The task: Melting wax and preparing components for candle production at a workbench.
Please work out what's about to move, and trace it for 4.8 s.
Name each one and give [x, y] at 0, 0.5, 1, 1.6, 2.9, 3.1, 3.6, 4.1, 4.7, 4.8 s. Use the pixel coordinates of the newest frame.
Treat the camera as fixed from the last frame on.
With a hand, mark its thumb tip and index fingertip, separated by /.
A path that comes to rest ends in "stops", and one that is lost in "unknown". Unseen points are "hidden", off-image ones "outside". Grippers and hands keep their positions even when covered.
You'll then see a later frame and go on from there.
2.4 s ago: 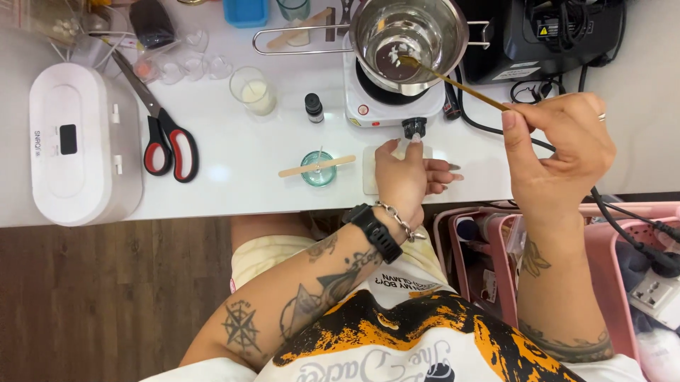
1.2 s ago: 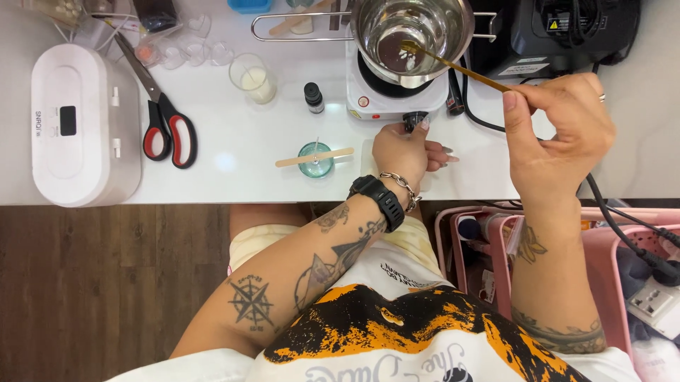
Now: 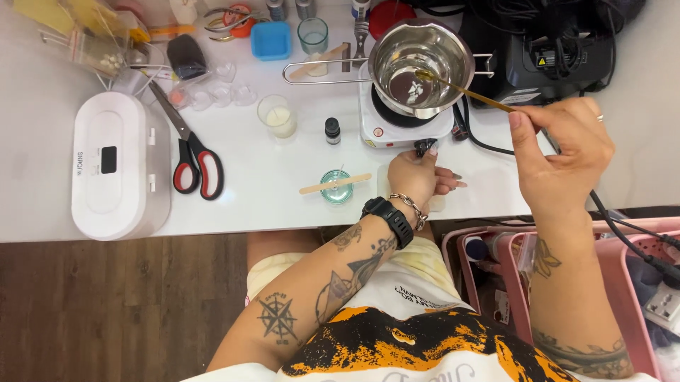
long gold spoon: [470, 93] [461, 92] [456, 88] [463, 91] [485, 100] [497, 102] [513, 88] [496, 77] [528, 83] [529, 87]
left hand: [438, 150]/[435, 159] [439, 147]/[432, 159] [436, 148]/[430, 157] [433, 146]/[433, 156] [246, 186]/[252, 182] [248, 182]/[258, 181] [256, 182]/[259, 185] [255, 181]/[259, 183] [253, 187]/[252, 204] [252, 187]/[253, 207]
right hand: [514, 116]/[518, 119] [506, 114]/[510, 115] [501, 112]/[505, 114] [504, 116]/[505, 114] [545, 126]/[537, 128] [545, 129]/[540, 134] [561, 131]/[552, 131] [527, 131]/[511, 128] [578, 143]/[565, 141] [577, 148]/[565, 145]

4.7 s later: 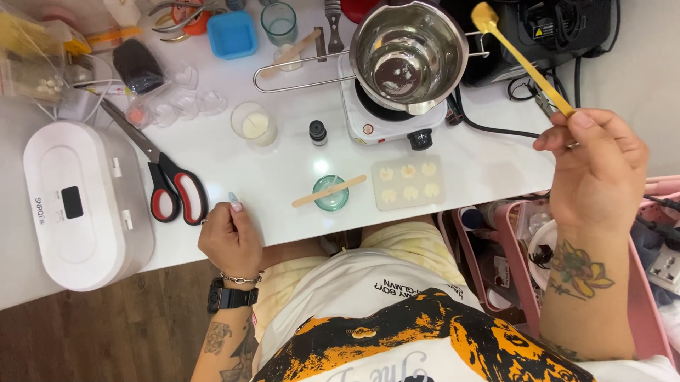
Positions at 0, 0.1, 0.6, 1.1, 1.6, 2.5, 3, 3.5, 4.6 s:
long gold spoon: [523, 63] [523, 67] [477, 90] [464, 100] [465, 103] [461, 110] stops
right hand: [579, 126]/[565, 124] [577, 130]/[565, 128] [537, 136]/[523, 135] [523, 141]/[511, 142] [523, 144]/[511, 143] [500, 152]/[504, 156] [503, 155]/[503, 154] [506, 154]/[507, 155] [501, 154]/[506, 159]

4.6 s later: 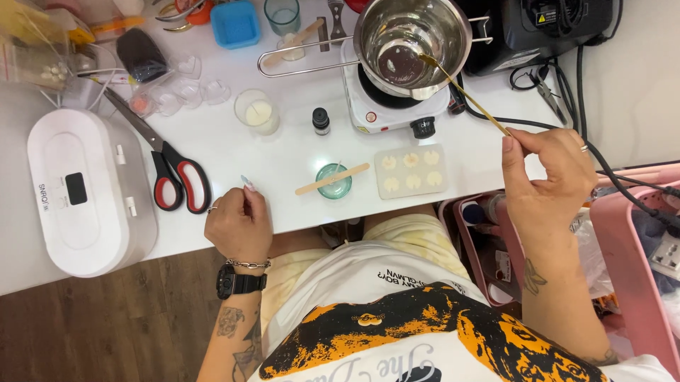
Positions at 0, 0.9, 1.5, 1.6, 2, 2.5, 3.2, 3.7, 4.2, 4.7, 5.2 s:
long gold spoon: [466, 95] [462, 89] [462, 91] [462, 93] [463, 93] [483, 86] [480, 81] [498, 73] [466, 91] [475, 92] [489, 87]
left hand: [247, 186]/[251, 205] [249, 185]/[249, 203] [250, 185]/[251, 203] [251, 186]/[251, 203] [245, 188]/[234, 172] unknown
right hand: [506, 136]/[511, 141] [498, 137]/[503, 145] [493, 141]/[501, 149] [493, 141]/[501, 149] [494, 145]/[502, 150] [494, 124]/[503, 123] [521, 133]/[530, 135] [532, 130]/[537, 128] [508, 136]/[514, 139] [509, 149]/[517, 154] [521, 137]/[530, 139]

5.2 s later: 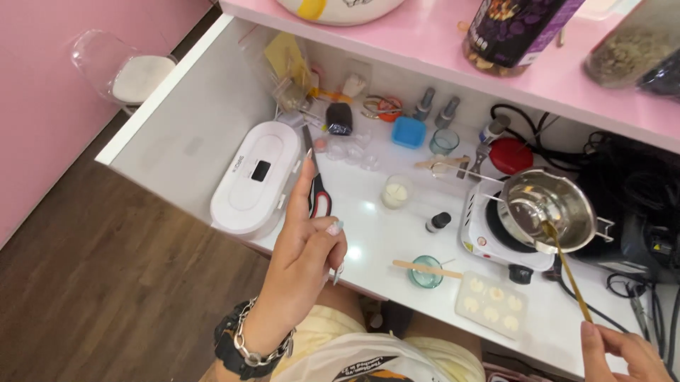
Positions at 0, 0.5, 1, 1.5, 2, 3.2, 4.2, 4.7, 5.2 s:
long gold spoon: [567, 273] [540, 280] [586, 244] [529, 271] [625, 214] [664, 267] [558, 281] [516, 286] [514, 300]
left hand: [330, 227]/[308, 159] [352, 230]/[350, 214] [352, 226]/[346, 222] [353, 229]/[347, 224] [346, 234]/[343, 232] [350, 238]/[347, 233] [346, 230]/[341, 226] [355, 231]/[350, 227] [348, 231]/[345, 226]
right hand: [583, 328]/[590, 334] [562, 324]/[567, 331] [619, 301]/[609, 299] [580, 330]/[567, 347] outside/[649, 343] outside outside [576, 360]/[552, 361] outside

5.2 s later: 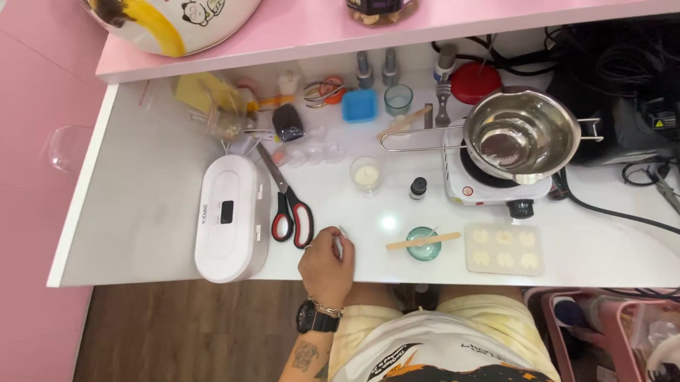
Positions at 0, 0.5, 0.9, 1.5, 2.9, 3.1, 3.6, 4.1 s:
long gold spoon: [527, 247] [530, 263] outside [589, 237] [555, 269] [543, 272] [591, 269] [606, 238]
left hand: [340, 235]/[335, 232] [353, 230]/[347, 227] [346, 235]/[342, 231] stops
right hand: [669, 318]/[632, 320] [608, 354]/[581, 351] outside [622, 296]/[600, 307] [599, 312]/[585, 318] [592, 315]/[577, 321] [625, 323]/[608, 320] [646, 267]/[647, 260]

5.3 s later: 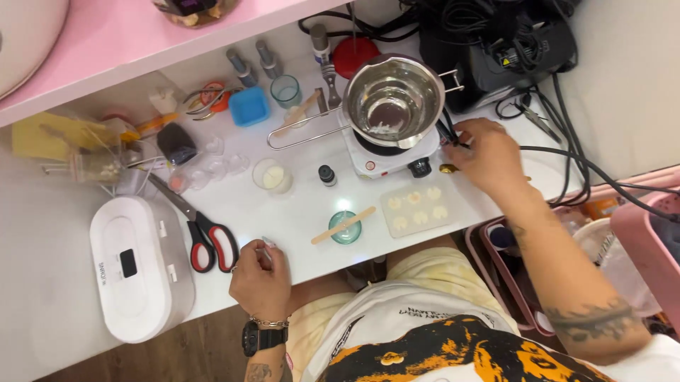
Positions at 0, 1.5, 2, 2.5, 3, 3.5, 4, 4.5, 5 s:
digital probe thermometer: [448, 132] [572, 198] [492, 158] [482, 130] [456, 135] [447, 136] stops
left hand: [270, 245]/[265, 245] [266, 243]/[262, 246] [264, 244]/[260, 247] [268, 243]/[263, 246] [265, 245]/[261, 248] [265, 245]/[261, 248] [127, 288]/[103, 250] outside outside
right hand: [451, 151]/[458, 128] [615, 220]/[610, 211] [518, 164]/[529, 171] [499, 140]/[507, 147] [461, 158]/[470, 137] [479, 152]/[488, 137] [508, 209]/[507, 201] [505, 225]/[503, 216] [502, 228]/[499, 220]

